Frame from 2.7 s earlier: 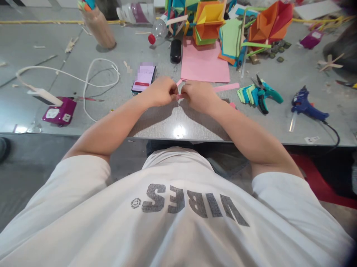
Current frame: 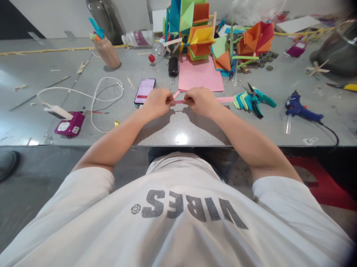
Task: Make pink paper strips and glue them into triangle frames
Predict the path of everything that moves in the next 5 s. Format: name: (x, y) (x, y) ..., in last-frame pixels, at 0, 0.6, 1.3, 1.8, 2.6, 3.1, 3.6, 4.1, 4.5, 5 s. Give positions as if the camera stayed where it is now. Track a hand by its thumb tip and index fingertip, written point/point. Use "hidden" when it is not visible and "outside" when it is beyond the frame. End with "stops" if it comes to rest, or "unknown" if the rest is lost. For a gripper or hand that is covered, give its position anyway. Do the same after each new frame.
long folded pink paper strip: (196, 102) (186, 102) (181, 105) (177, 105) (165, 105) (159, 106) (158, 103) (160, 100) (148, 91) (152, 29)
left hand: (173, 104)/(173, 106) (172, 102)/(174, 104) (178, 104)/(178, 107) (179, 104)/(179, 108) (176, 103)/(176, 107) (178, 102)/(174, 107) (178, 100)/(175, 105) (182, 92)/(178, 99) (177, 95)/(178, 95) (173, 87)/(160, 69)
right hand: (185, 101)/(184, 104) (188, 101)/(184, 105) (181, 104)/(183, 108) (182, 104)/(183, 108) (183, 100)/(190, 105) (178, 98)/(188, 104) (172, 93)/(185, 101) (175, 84)/(184, 94) (187, 76)/(183, 100) (174, 93)/(181, 98)

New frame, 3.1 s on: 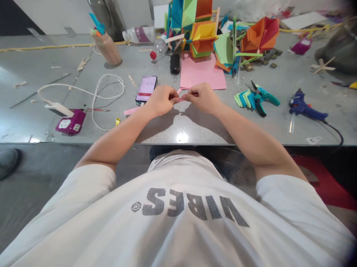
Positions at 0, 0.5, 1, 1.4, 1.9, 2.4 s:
long folded pink paper strip: (161, 104) (160, 101) (162, 98) (149, 88) (155, 23) (164, 25)
left hand: (180, 100)/(176, 104) (179, 98)/(177, 103) (184, 89)/(180, 96) (179, 92)/(180, 92) (175, 84)/(162, 65) (186, 85)/(178, 95)
right hand: (180, 96)/(190, 101) (174, 90)/(187, 99) (178, 80)/(186, 92) (190, 72)/(185, 97) (177, 90)/(184, 95) (175, 100)/(178, 104)

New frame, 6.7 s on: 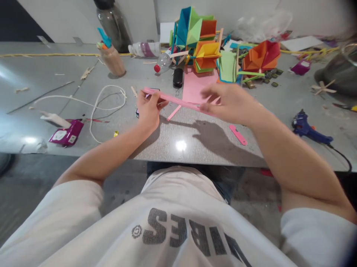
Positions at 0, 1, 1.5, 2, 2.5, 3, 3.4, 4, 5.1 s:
long folded pink paper strip: (177, 101) (184, 135) (189, 120) (192, 120) (188, 121) (185, 121) (186, 124) (184, 127) (178, 127)
left hand: (162, 86)/(156, 92) (204, 127)/(197, 133) (204, 114)/(199, 123) (205, 112)/(197, 119) (203, 110)/(195, 122) (203, 117)/(195, 121) (203, 117)/(196, 123) (206, 114)/(200, 123) (201, 118)/(196, 121)

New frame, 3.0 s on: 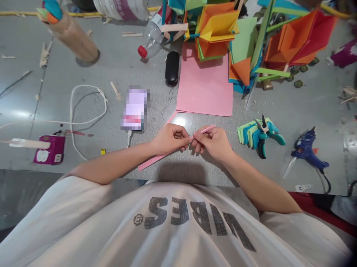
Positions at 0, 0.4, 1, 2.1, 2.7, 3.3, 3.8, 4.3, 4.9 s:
long folded pink paper strip: (176, 148) (177, 152) (174, 157) (168, 156) (168, 157) (173, 156) (180, 146) (176, 152) (169, 152)
left hand: (197, 143)/(187, 143) (197, 143)/(189, 147) (200, 143)/(193, 147) (195, 143)/(189, 145) (197, 147)/(190, 148) (200, 147)/(194, 149) (196, 140)/(194, 145) (195, 143)/(192, 148) (197, 140)/(190, 144)
right hand: (191, 134)/(194, 140) (192, 138)/(194, 142) (194, 132)/(198, 142) (196, 133)/(197, 134) (191, 135)/(196, 142) (191, 138)/(197, 138) (202, 132)/(205, 128) (204, 134)/(202, 133) (345, 141)/(354, 122)

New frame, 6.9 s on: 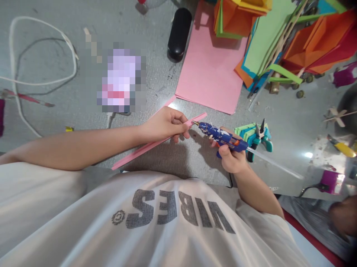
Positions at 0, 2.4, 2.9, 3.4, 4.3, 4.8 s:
long folded pink paper strip: (161, 141) (160, 140) (159, 142) (166, 147) (163, 149) (160, 150)
blue hot glue gun: hidden (284, 130) (297, 150) (317, 169) stops
left hand: (194, 127)/(189, 131) (197, 130)/(190, 127) (197, 134)/(188, 126) (190, 143)/(192, 142) (194, 138)/(190, 143) (191, 143)/(188, 146)

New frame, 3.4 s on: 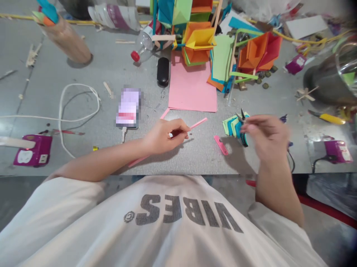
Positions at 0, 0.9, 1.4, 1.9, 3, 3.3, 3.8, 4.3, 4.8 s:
long folded pink paper strip: (168, 142) (166, 145) (164, 145) (161, 153) (158, 155) (159, 149) (161, 154) (160, 147) (160, 99)
left hand: (185, 136)/(187, 135) (188, 133)/(187, 138) (187, 137)/(185, 139) (187, 140)/(185, 140) (184, 125)/(181, 133) (182, 128)/(181, 127) (186, 142)/(182, 146) (179, 108)/(171, 120) (186, 152)/(189, 155)
right hand: (246, 127)/(248, 122) (186, 132)/(190, 132) (189, 134)/(189, 134) (191, 132)/(189, 131) (184, 133)/(190, 141) (187, 130)/(192, 137) (185, 134)/(189, 139) (189, 127)/(194, 135) (215, 104)/(210, 118)

